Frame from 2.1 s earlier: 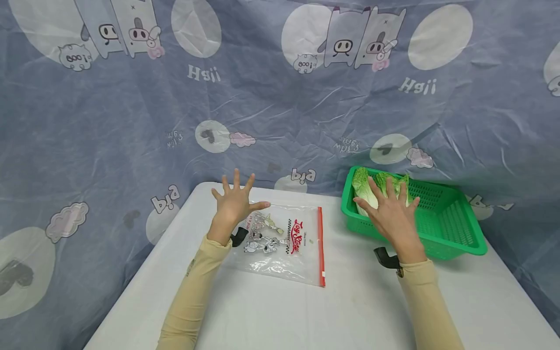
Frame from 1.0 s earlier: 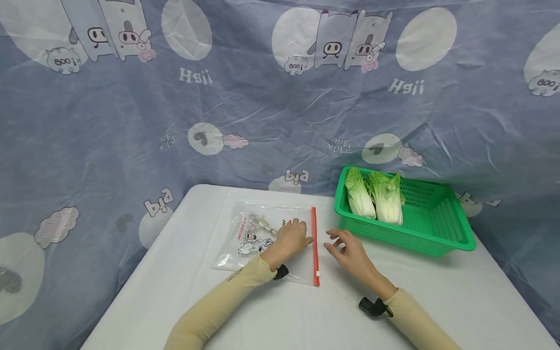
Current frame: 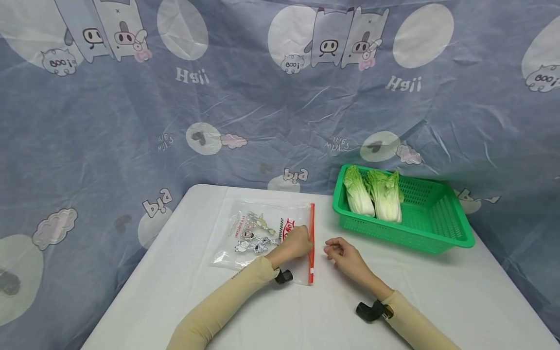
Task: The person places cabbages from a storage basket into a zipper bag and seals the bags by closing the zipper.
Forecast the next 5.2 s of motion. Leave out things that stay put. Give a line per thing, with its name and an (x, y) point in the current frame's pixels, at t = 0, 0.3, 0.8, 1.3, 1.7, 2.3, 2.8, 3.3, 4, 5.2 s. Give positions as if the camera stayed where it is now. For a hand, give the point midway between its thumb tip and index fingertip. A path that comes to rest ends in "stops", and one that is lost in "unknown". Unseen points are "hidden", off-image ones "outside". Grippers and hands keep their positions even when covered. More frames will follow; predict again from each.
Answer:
clear zipper bag with red zip: (266, 240) (262, 237) (254, 229) (246, 216) (244, 215) (247, 216) (249, 223) stops
left hand: (314, 244) (311, 239) (298, 222) (279, 201) (269, 193) (276, 203) (288, 209) stops
right hand: (332, 248) (325, 239) (308, 223) (292, 223) (290, 228) (292, 237) (299, 238) unknown

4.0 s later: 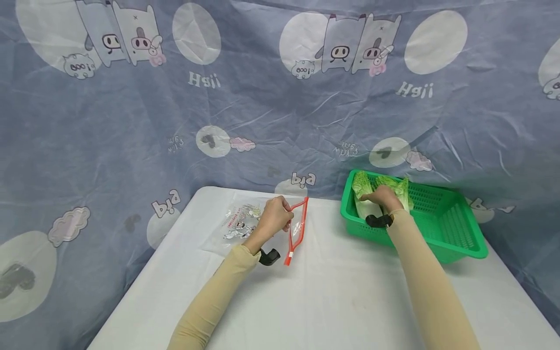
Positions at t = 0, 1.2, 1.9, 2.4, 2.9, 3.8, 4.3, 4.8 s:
napa cabbage: (366, 196) (368, 189) (381, 183) (356, 197) (323, 210) (317, 215) (313, 229) (312, 230)
right hand: (373, 200) (376, 194) (389, 192) (358, 205) (328, 218) (321, 229) (318, 241) (317, 235)

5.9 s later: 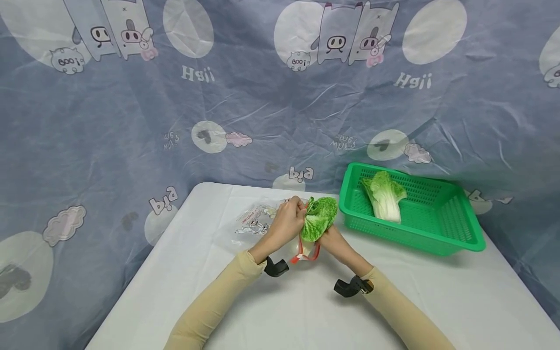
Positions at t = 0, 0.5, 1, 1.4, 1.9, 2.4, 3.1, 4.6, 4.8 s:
clear zipper bag with red zip: (267, 229) (266, 234) (273, 234) (274, 233) (277, 233) (282, 234) (294, 235) (302, 200) (303, 200)
napa cabbage: (313, 227) (304, 238) (301, 243) (301, 242) (300, 240) (302, 235) (311, 230) (303, 205) (304, 204)
left hand: (311, 211) (315, 212) (318, 220) (316, 217) (314, 216) (310, 210) (308, 224) (276, 188) (276, 187)
right hand: (317, 222) (309, 233) (312, 237) (310, 236) (334, 228) (338, 219) (342, 209) (348, 188) (349, 183)

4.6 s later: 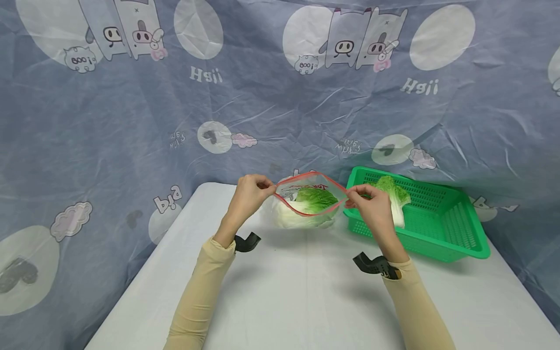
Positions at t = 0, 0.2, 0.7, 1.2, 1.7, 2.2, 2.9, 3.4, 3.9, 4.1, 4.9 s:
clear zipper bag with red zip: (307, 202) (308, 202) (309, 199) (309, 199) (307, 197) (306, 210) (308, 219) (278, 211) (281, 224) (280, 230) (278, 233)
napa cabbage: (308, 207) (309, 206) (310, 206) (310, 209) (308, 208) (308, 216) (309, 222) (276, 216) (274, 231) stops
left hand: (282, 190) (282, 189) (285, 183) (289, 183) (286, 182) (286, 201) (304, 193) (282, 180) (299, 198) (307, 206) (315, 215)
right hand: (354, 191) (355, 187) (356, 179) (353, 177) (352, 176) (348, 179) (345, 184) (366, 180) (384, 184) (391, 186) (398, 204)

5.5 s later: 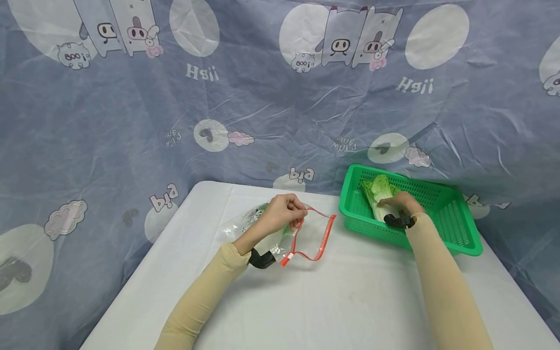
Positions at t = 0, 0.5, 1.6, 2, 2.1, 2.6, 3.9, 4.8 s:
napa cabbage: (382, 198) (383, 199) (392, 191) (399, 180) (401, 179) (392, 182) (342, 219) (328, 233)
right hand: (392, 205) (393, 206) (396, 198) (405, 186) (408, 184) (395, 188) (343, 227) (323, 240)

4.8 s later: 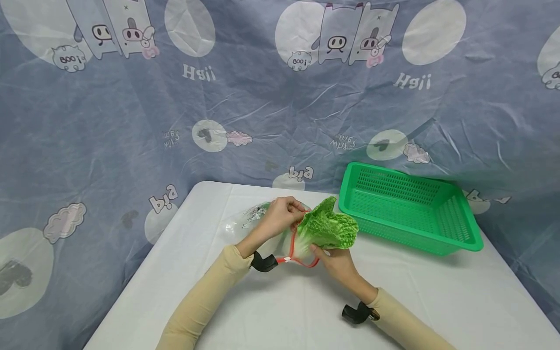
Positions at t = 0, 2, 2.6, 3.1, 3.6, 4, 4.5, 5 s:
clear zipper bag with red zip: (270, 230) (274, 229) (280, 233) (289, 237) (303, 233) (318, 229) (315, 210) (303, 206)
napa cabbage: (266, 227) (270, 220) (270, 221) hidden hidden hidden (312, 227) (296, 228)
napa cabbage: (321, 232) (303, 239) (300, 237) (296, 234) (309, 229) (323, 221) (318, 206) (311, 202)
left hand: (310, 214) (322, 220) (319, 216) (309, 207) (307, 212) (300, 238) (288, 195) (275, 171)
right hand: (322, 238) (307, 230) (309, 237) (334, 226) (342, 207) (360, 197) (374, 191) (368, 194)

